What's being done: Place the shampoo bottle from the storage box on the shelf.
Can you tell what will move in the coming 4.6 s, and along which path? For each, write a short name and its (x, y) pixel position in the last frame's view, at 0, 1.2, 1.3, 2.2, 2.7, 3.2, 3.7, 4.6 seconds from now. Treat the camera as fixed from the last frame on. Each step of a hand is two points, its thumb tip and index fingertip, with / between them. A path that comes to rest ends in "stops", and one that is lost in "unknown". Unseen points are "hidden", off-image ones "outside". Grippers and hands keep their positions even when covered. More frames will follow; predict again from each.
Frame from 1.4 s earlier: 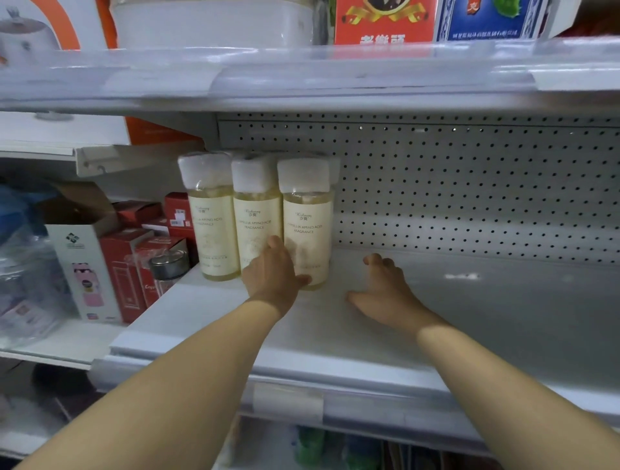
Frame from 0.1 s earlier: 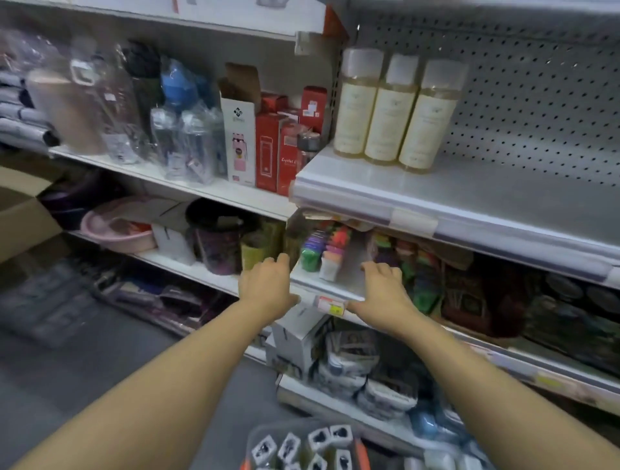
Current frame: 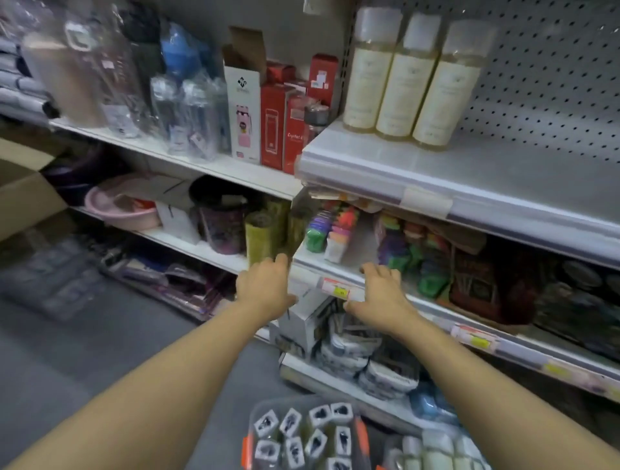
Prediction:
yellow shampoo bottle with white cap: (337, 464) (337, 464) (337, 464) outside (334, 458) (338, 423) (326, 420) (304, 436)
left hand: (300, 293)/(282, 264) outside/(297, 456) outside/(299, 464) outside/(303, 468) outside/(306, 453) (329, 461)/(316, 425) (328, 451)/(316, 418) (317, 457)/(295, 438)
right hand: (343, 300)/(361, 267) outside/(347, 444) outside/(346, 450) outside (341, 455)/(346, 440) (346, 404)/(344, 397) (346, 409)/(337, 392) (348, 465)/(340, 424)

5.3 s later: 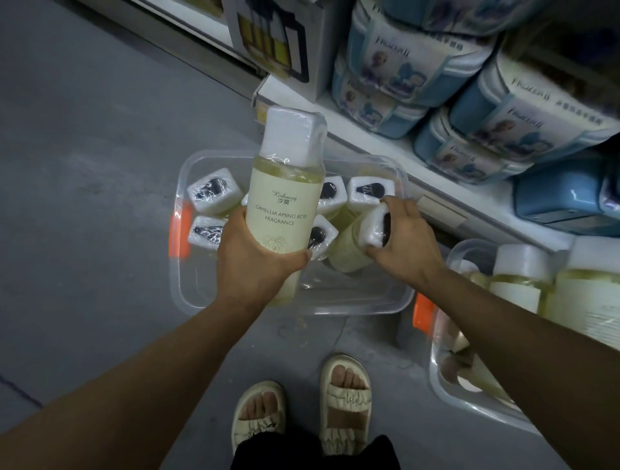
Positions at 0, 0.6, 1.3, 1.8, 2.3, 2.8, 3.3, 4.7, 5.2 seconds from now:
yellow shampoo bottle with white cap: (283, 206) outside hidden hidden hidden hidden hidden hidden hidden
yellow shampoo bottle with white cap: (360, 239) outside hidden hidden hidden hidden hidden hidden hidden
left hand: (311, 253)/(263, 210) (317, 160)/(147, 14) unknown
right hand: (363, 243)/(380, 198) outside unknown

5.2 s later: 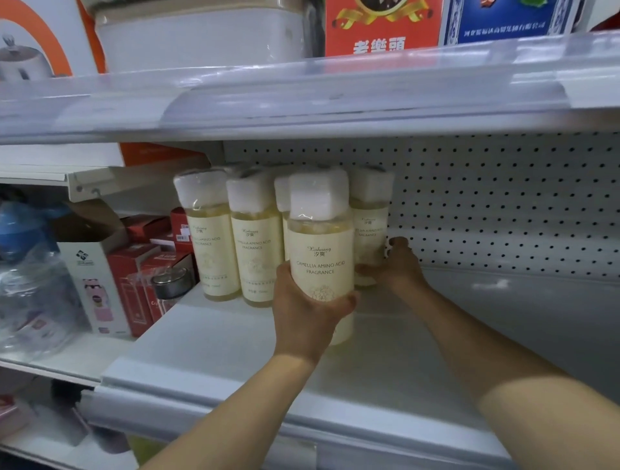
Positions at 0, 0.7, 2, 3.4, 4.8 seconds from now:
yellow shampoo bottle with white cap: (321, 257) (361, 257) (363, 246) (363, 246) hidden
yellow shampoo bottle with white cap: (369, 228) (383, 192) (383, 192) hidden hidden
left hand: (361, 295)/(313, 260) (395, 294)/(341, 260) (376, 292)/(338, 272) outside outside
right hand: (353, 268)/(388, 244) (417, 288)/(423, 254) (409, 295)/(422, 266) outside outside

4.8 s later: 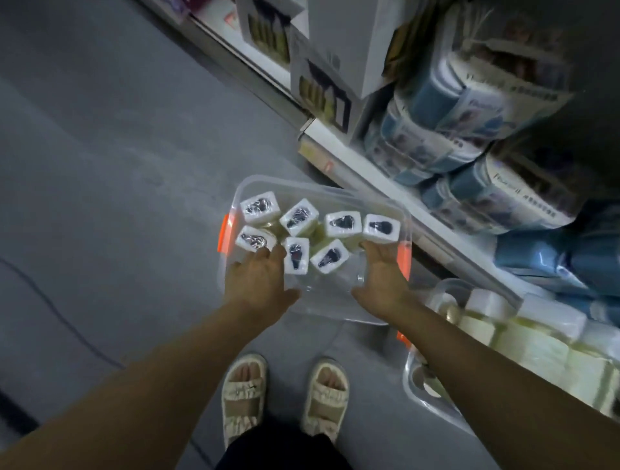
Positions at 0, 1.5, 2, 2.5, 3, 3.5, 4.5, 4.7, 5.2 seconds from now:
yellow shampoo bottle with white cap: (328, 259) (361, 248) (348, 205) (318, 205) (313, 205) (309, 202) outside hidden hidden
left hand: (302, 283)/(282, 245) (326, 284)/(317, 235) (326, 264)/(304, 187) (324, 252)/(298, 208) (325, 242)/(299, 214) (324, 242)/(295, 209) (171, 3)/outside unknown
right hand: (357, 288)/(358, 241) (381, 231)/(396, 216) (360, 149)/(373, 168) (387, 184)/(386, 195) (376, 244)/(388, 217) (385, 226)/(405, 216) unknown

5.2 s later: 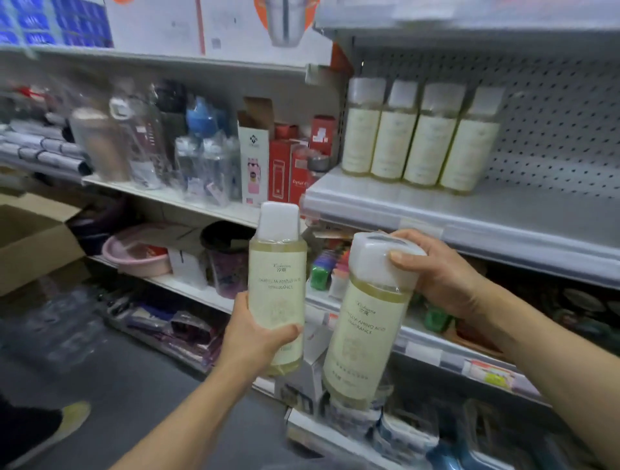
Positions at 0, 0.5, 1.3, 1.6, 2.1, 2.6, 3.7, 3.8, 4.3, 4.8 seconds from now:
yellow shampoo bottle with white cap: (277, 289) (339, 143) (354, 110) (353, 118) (354, 127) (352, 127) (353, 127) stops
yellow shampoo bottle with white cap: (371, 321) (447, 168) (403, 126) (395, 125) (392, 136) (392, 139) (388, 137) (388, 138) (392, 132) (392, 132)
left hand: (303, 328)/(267, 296) (351, 198)/(320, 164) (366, 155)/(342, 130) (365, 161)/(344, 138) (365, 168)/(344, 145) (365, 167)/(344, 143) (363, 169)/(343, 144) (361, 169)/(343, 145) (336, 184)/(322, 155) (312, 216)/(298, 185)
right hand: (387, 258)/(376, 248) (467, 98)/(461, 100) (422, 83)/(419, 75) (408, 89)/(407, 80) (412, 118)/(432, 98) (363, 173)/(409, 161) (370, 174)/(396, 163) (372, 174)/(398, 164) (389, 190)/(400, 160) (364, 209)/(375, 170)

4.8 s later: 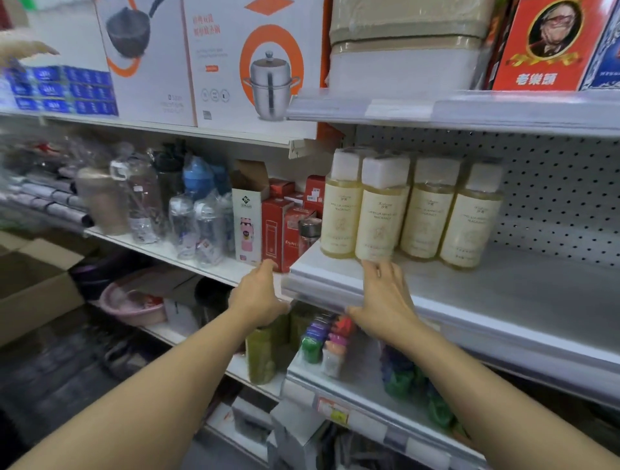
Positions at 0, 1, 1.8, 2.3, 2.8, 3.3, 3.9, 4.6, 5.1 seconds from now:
left hand: (291, 305)/(277, 268) outside outside outside outside outside outside outside outside
right hand: (346, 302)/(360, 256) outside outside outside outside outside outside outside outside

